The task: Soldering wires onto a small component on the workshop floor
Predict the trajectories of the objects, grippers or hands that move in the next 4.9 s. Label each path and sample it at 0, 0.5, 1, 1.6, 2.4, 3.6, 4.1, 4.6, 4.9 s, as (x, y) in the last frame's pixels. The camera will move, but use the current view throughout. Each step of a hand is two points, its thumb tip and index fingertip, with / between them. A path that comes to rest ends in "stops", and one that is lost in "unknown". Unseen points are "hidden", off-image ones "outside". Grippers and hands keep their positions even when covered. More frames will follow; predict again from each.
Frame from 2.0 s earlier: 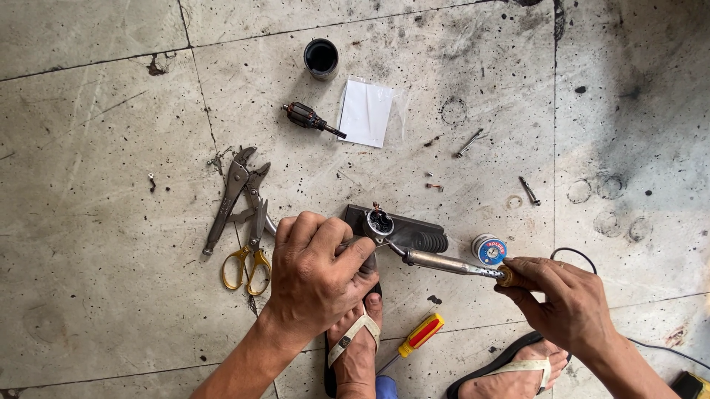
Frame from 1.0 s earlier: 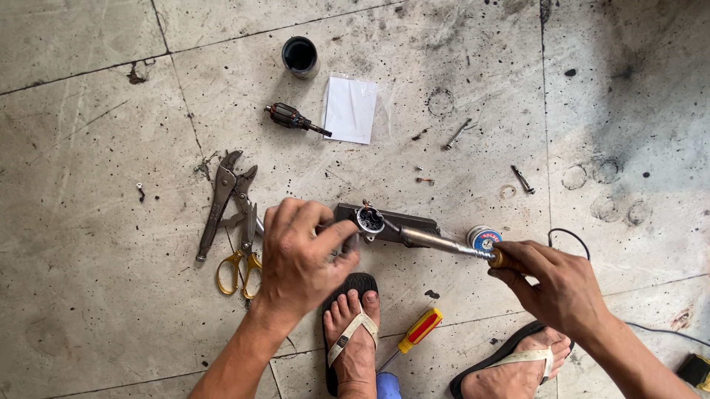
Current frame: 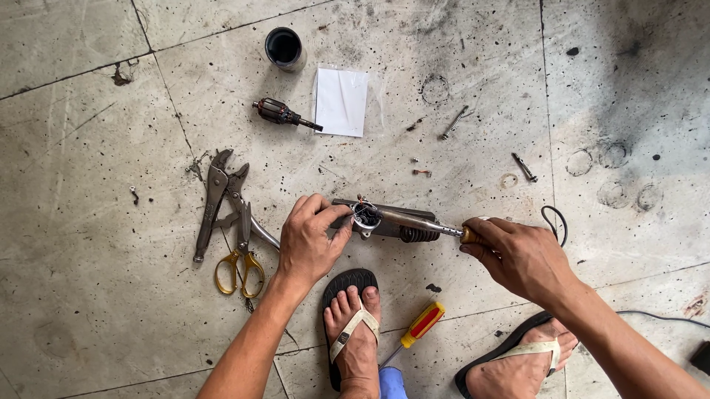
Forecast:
soldering iron with wooden handle: (449, 231) (449, 230) (447, 232) (441, 227) (442, 225) (445, 228) (461, 251) (558, 280) outside
round metal motor end cap: (366, 217) (366, 217) (366, 217) (366, 217) (366, 217) (366, 217) (366, 217) (339, 236) (333, 302)
left hand: (349, 220)/(347, 215) (352, 219)/(347, 216) (341, 223)/(341, 210) (340, 216)/(337, 214) (339, 216)/(339, 215) (345, 208)/(342, 217) (337, 208)/(334, 203) (352, 245)/(320, 225) (343, 319)/(307, 289)
right hand: (468, 246)/(467, 228) (468, 247)/(468, 229) (467, 247)/(470, 231) (460, 241)/(473, 233) (462, 239)/(472, 230) (466, 245)/(472, 226) (483, 277)/(492, 258) (579, 316)/(587, 316) outside

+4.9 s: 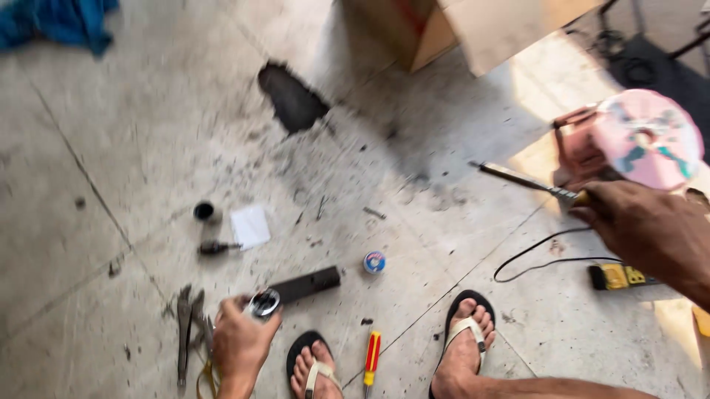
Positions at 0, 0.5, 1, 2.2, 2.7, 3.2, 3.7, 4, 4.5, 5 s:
soldering iron with wooden handle: (555, 192) (668, 167) (569, 170) (521, 199) (488, 231) (478, 233) (473, 244) (470, 251) (469, 242) (470, 237)
round metal motor end cap: (264, 304) (242, 309) (401, 255) (436, 199) (447, 196) (447, 194) (453, 192) stops
thin piece of solder wire: hidden hidden hidden hidden hidden hidden hidden (393, 199) (412, 196) hidden
left hand: (277, 312)/(240, 302) (276, 310)/(237, 293) (397, 266)/(381, 237) (425, 222)/(411, 190) (423, 227)/(414, 194) (424, 232)/(410, 200) (390, 170)/(385, 171) (393, 197)/(389, 196) (403, 196)/(406, 194) (408, 199)/(409, 199)
right hand: (577, 210)/(599, 207) (668, 204)/(670, 198) (554, 199)/(563, 194) (493, 229)/(493, 213) (490, 259)/(490, 247) (486, 261)/(486, 251) (489, 267)/(488, 255) (491, 265)/(491, 255) (491, 252)/(493, 244) (489, 246)/(498, 241)

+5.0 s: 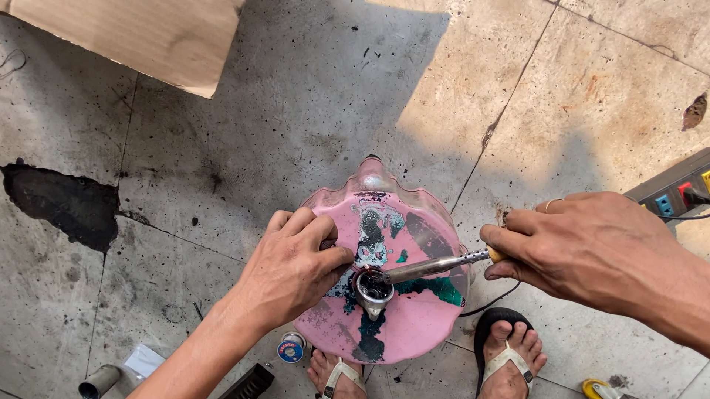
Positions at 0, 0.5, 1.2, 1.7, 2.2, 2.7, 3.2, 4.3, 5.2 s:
soldering iron with wooden handle: (464, 258) (462, 258) (456, 252) (458, 249) (457, 248) (457, 243) (452, 241) (463, 172) (470, 173)
thin piece of solder wire: hidden hidden hidden hidden hidden hidden hidden (347, 241) (378, 255)
left hand: (340, 267)/(344, 260) (340, 271)/(342, 265) (345, 268)/(352, 264) (347, 266)/(352, 263) (349, 267)/(354, 261) (348, 263)/(352, 257) (352, 261)/(351, 257) (354, 250)/(359, 244) (370, 270)/(374, 261)
right hand: (496, 270)/(516, 243) (500, 267)/(518, 240) (487, 261)/(509, 238) (487, 258)/(507, 234) (486, 256)/(510, 234) (484, 252)/(507, 231) (479, 250)/(502, 230) (451, 261)/(478, 233) (427, 264)/(445, 247)

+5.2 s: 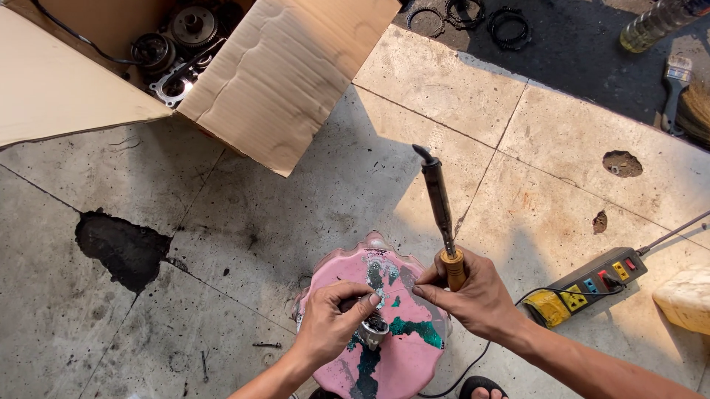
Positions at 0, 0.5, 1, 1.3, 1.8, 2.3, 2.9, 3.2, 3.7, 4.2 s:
soldering iron with wooden handle: (446, 233) (487, 220) (463, 246) (418, 280) (402, 276) (389, 284) (439, 287) (375, 276) (382, 274) (417, 268)
round metal motor end cap: (374, 329) (374, 329) (374, 329) (374, 329) (378, 319) (379, 310) (380, 309) (373, 312) (374, 318) (373, 306)
thin piece of solder wire: (383, 289) (368, 262) (384, 297) (354, 319) (350, 324) (351, 323) (310, 316) (337, 307) (338, 323) (328, 312)
left hand: (376, 302)/(378, 299) (316, 291)/(334, 287) (341, 307)/(347, 295) (345, 319)/(353, 314) (348, 328)/(352, 327) (353, 326)/(357, 325) (341, 311)/(340, 302) (353, 302)/(356, 298) (359, 316)/(359, 313) (345, 311)/(349, 310)
right hand: (419, 294)/(431, 281) (437, 276)/(461, 261) (432, 304)/(444, 287) (409, 341)/(412, 319) (380, 342)/(386, 308) (390, 329)/(393, 299) (422, 338)/(434, 313) (376, 328)/(384, 293) (379, 330)/(386, 302) (403, 323)/(414, 302)

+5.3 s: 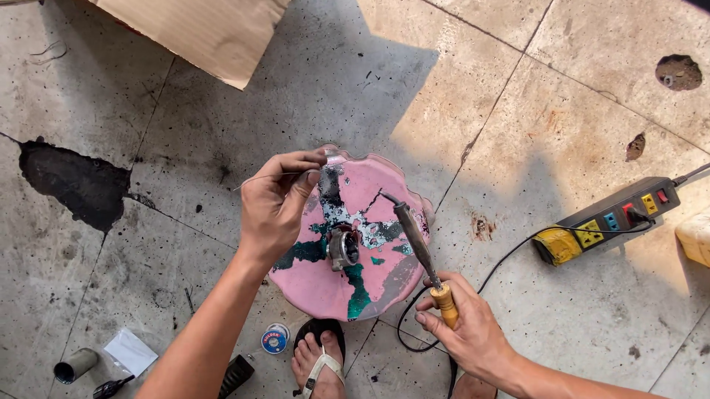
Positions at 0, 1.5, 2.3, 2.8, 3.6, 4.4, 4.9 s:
soldering iron with wooden handle: (428, 266) (380, 200) (460, 201) (336, 201) (322, 189) (338, 191) (400, 199)
thin piece of solder wire: (277, 174) (312, 259) (245, 291) (335, 252) (253, 239) (291, 249) (283, 270)
left hand: (318, 179)/(319, 169) (328, 256)/(327, 246) (280, 254)/(272, 254) (341, 260)/(339, 249) (280, 245)/(279, 240) (314, 263)/(318, 235) (325, 266)/(326, 255)
right hand: (421, 315)/(430, 285) (354, 250)/(369, 231) (475, 235)/(477, 216) (350, 258)/(345, 233) (343, 244)/(339, 229) (367, 252)/(362, 238) (418, 233)/(422, 213)

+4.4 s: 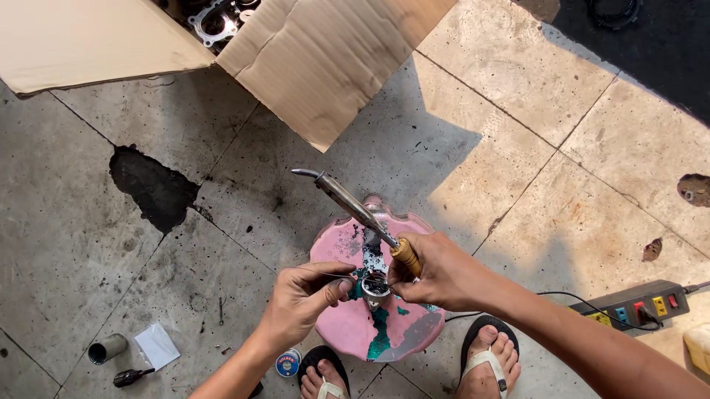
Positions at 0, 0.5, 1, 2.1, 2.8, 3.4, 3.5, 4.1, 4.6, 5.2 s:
soldering iron with wooden handle: (383, 233) (432, 249) (501, 284) (488, 289) (491, 285) (491, 283) (492, 283) (488, 278) stops
thin piece of solder wire: (327, 276) (312, 292) (315, 293) (323, 303) stops
left hand: (348, 294)/(353, 267) (352, 296)/(353, 285) (350, 294)/(342, 290) (357, 296)/(350, 294) stops
right hand: (400, 294)/(399, 281) (444, 283)/(450, 266) (535, 312)/(533, 280) (525, 311)/(510, 265) (536, 303)/(505, 262) (535, 303)/(504, 262) (534, 304)/(503, 262) (522, 292)/(501, 257) stops

